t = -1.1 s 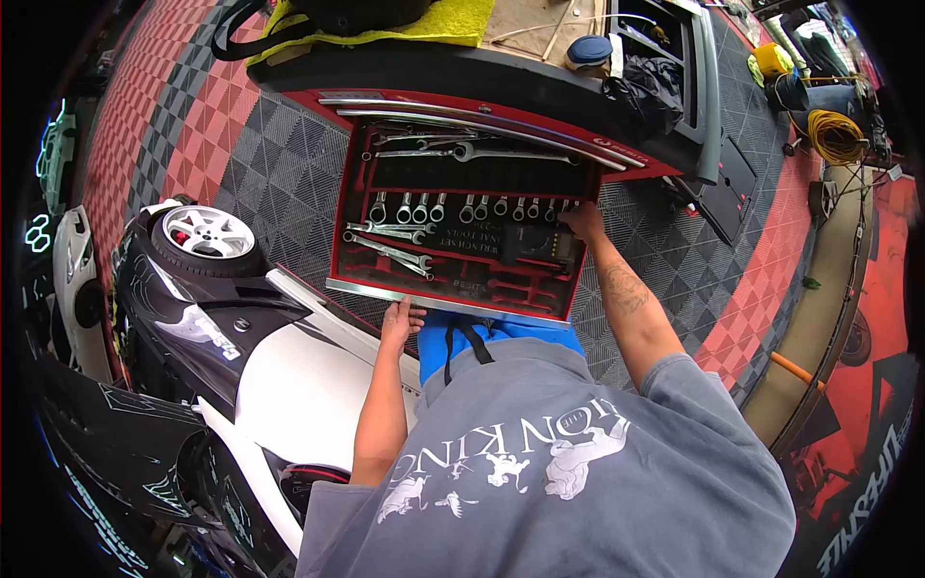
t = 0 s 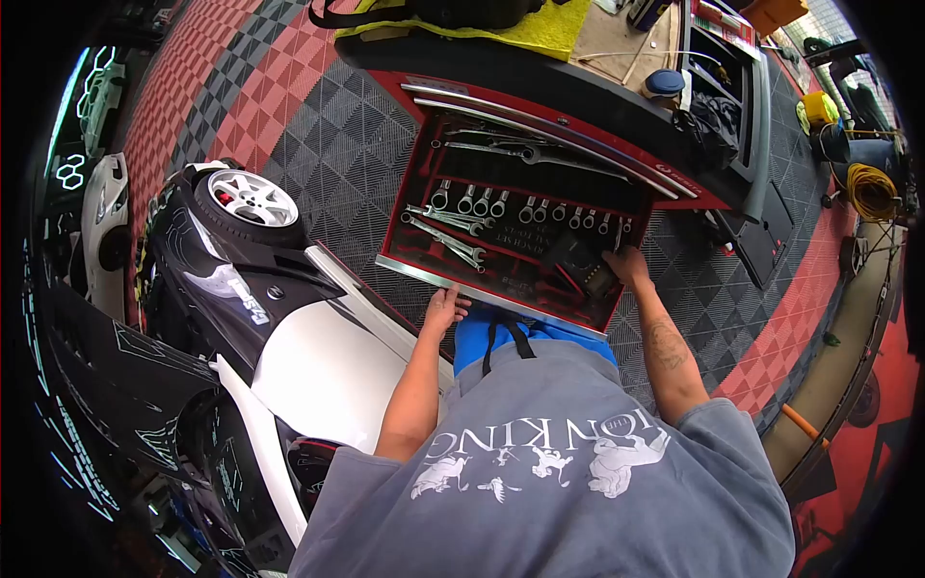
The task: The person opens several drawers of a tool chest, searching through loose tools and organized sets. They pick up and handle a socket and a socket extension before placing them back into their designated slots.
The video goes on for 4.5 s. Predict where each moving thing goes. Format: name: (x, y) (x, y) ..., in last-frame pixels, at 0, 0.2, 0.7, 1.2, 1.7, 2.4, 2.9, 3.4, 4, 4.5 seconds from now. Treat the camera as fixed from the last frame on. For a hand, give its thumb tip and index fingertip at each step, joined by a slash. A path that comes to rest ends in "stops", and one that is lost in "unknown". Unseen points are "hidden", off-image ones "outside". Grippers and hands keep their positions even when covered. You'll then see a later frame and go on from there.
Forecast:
red drawer of wrenches: (513, 224) (514, 218) (517, 213) (540, 216) (540, 216) (527, 192) (537, 163) (605, 135) stops
small silver wrench: (619, 236) (629, 236) (609, 272) (574, 280) (488, 262) hidden hidden (536, 149) (529, 19) hidden
small chrome socket: hidden hidden (637, 306) hidden hidden (663, 258) (701, 138) (760, 121) (630, 284) (659, 309)
red drawer of large sockets and extensions: (542, 140) (542, 140) (542, 140) (542, 140) (542, 140) (542, 140) (542, 140) (542, 140) (542, 140) (571, 141)
left hand: (455, 279)/(460, 288) (456, 276)/(461, 286) (463, 272)/(463, 289) (564, 282)/(568, 271) (491, 261)/(495, 260) (477, 234)/(484, 242) (498, 169)/(510, 182) (514, 108)/(554, 110) (551, 28)/(592, 44) (538, 116)/(546, 118)
right hand: (603, 251)/(617, 254) (623, 248)/(626, 253) (616, 300)/(623, 310) (594, 289)/(599, 291) (637, 234)/(622, 225) (669, 255)/(661, 246) (685, 158)/(712, 129) (734, 133)/(781, 121) (626, 289)/(639, 280) (652, 308)/(666, 300)

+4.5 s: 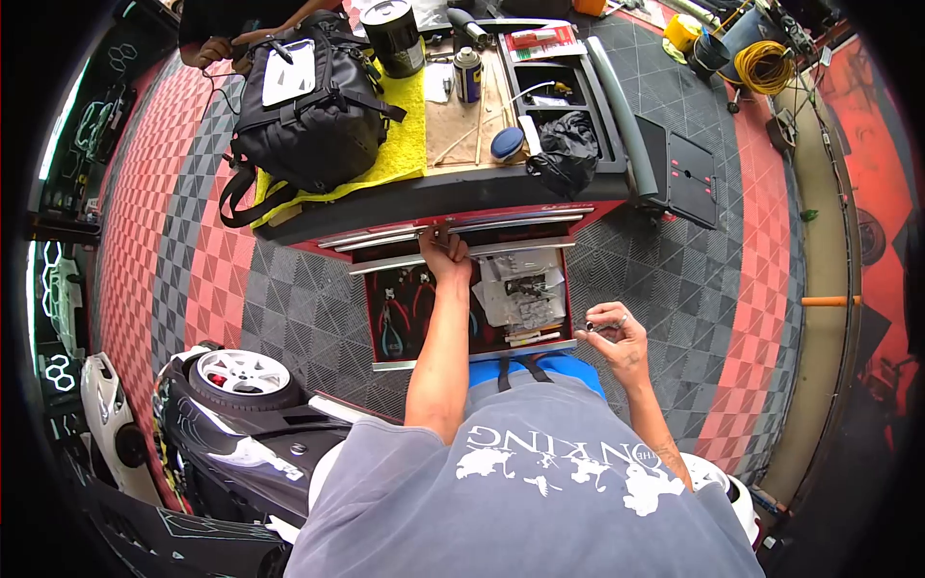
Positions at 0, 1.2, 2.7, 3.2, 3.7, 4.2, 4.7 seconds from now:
small silver wrench: hidden (475, 341) (507, 342) (509, 374) stops
small chrome socket: (590, 328) (570, 261) (576, 267) (527, 271) stops
red drawer of large sockets and extensions: (462, 231) (451, 267) hidden hidden hidden hidden hidden
red drawer with socket and bit set: (462, 223) hidden (464, 284) (447, 300) stops
left hand: (429, 223)/(436, 222) (443, 292)/(447, 298) (468, 307)/(471, 309) (470, 340)/(476, 348) (471, 341)/(474, 345) stops
right hand: (584, 331)/(591, 318) (568, 266)/(569, 252) (576, 269)/(573, 260) (525, 275)/(524, 264) stops

